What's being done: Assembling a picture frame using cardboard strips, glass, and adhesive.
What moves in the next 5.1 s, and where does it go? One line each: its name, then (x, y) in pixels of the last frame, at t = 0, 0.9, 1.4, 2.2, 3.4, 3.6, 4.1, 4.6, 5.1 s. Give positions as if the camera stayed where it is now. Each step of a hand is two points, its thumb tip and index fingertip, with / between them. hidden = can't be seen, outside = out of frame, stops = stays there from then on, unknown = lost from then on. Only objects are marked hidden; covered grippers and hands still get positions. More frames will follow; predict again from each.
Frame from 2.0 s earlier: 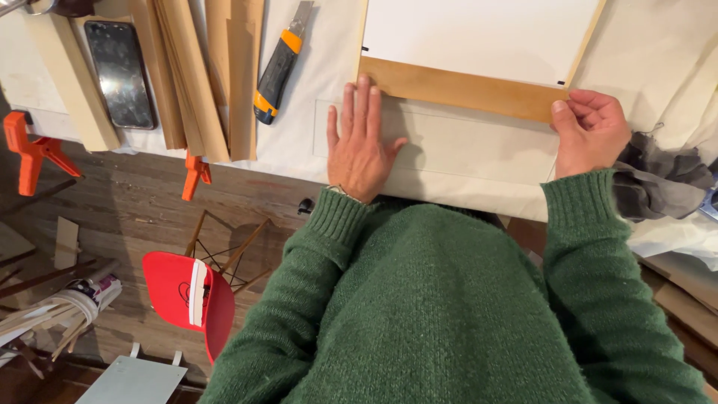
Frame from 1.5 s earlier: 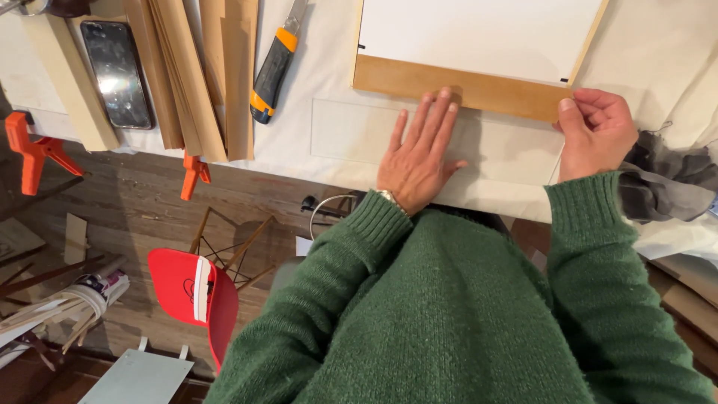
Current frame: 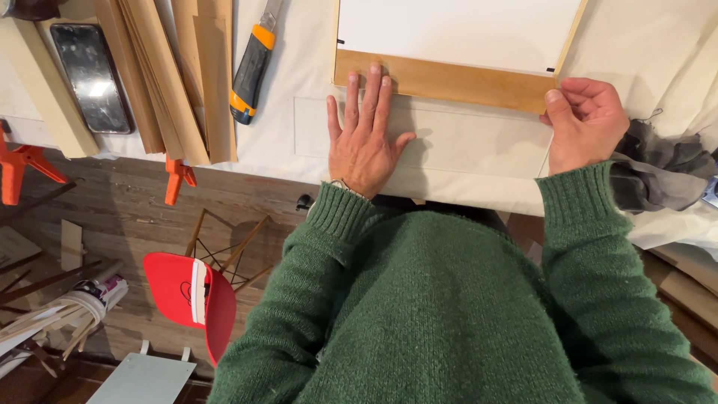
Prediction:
gray cloth rag: (657, 171) (657, 171) (657, 171) (579, 198) (429, 191) (455, 148) (439, 165) (464, 176) (469, 104)
left hand: (416, 134)/(384, 77) (527, 192)/(537, 126) (535, 194)/(542, 136) (580, 209)/(582, 136) (400, 165)/(408, 153) (398, 143)/(419, 120) (409, 165)/(421, 109) (411, 194)/(429, 181) (317, 15)/(316, 39)
right hand: (552, 92)/(567, 86) (585, 103)/(592, 96) (605, 139)/(618, 132) (611, 188)/(592, 162) (535, 171)/(459, 158) (483, 190)/(478, 164) (456, 200)/(457, 174) (463, 170)/(473, 145) (457, 102)/(463, 92)

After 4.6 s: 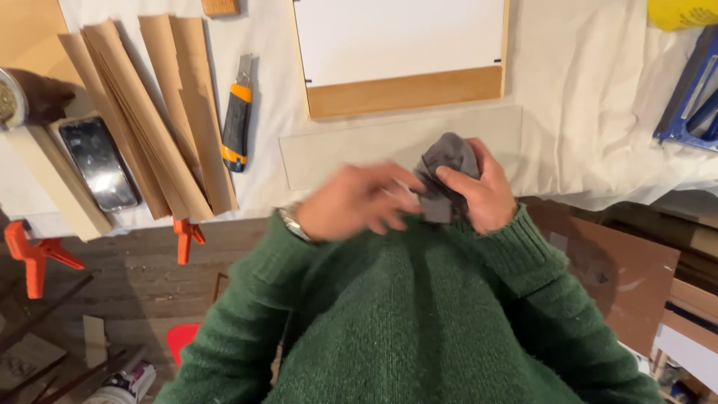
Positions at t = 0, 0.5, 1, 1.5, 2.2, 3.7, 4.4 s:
gray cloth rag: (445, 174) (434, 111) (393, 113) (420, 107) (309, 90) (637, 57) (606, 89)
left hand: (400, 200)/(415, 185) (288, 68)/(291, 87) (287, 72)/(289, 86) (288, 72)/(290, 91) (288, 69)/(287, 92) (284, 76)/(284, 89) (298, 84)/(301, 92)
right hand: (444, 169)/(449, 145) (425, 112)/(429, 102) (390, 119)/(395, 118) (416, 116)/(422, 108) (314, 118)/(314, 95) (526, 98)/(547, 75) (410, 108)/(418, 106)

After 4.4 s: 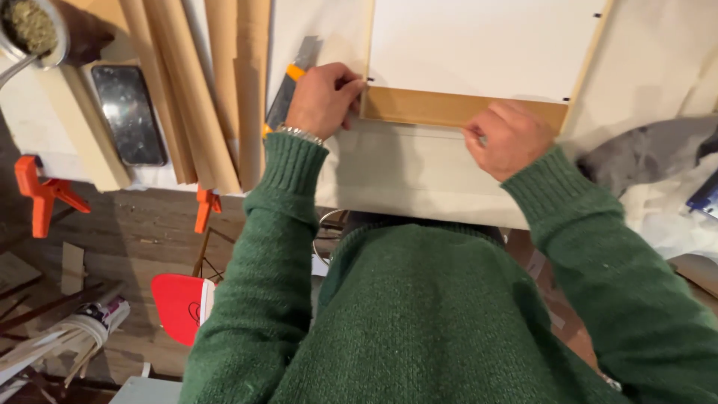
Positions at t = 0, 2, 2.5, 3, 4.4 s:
wooden picture frame with white backing: (478, 53) (478, 53) (503, 58) (574, 18) (463, 110)
right hand: (468, 132)/(477, 133) (382, 131)/(385, 125) (458, 140)/(438, 148) (511, 113)/(507, 117) (488, 68)/(472, 57)

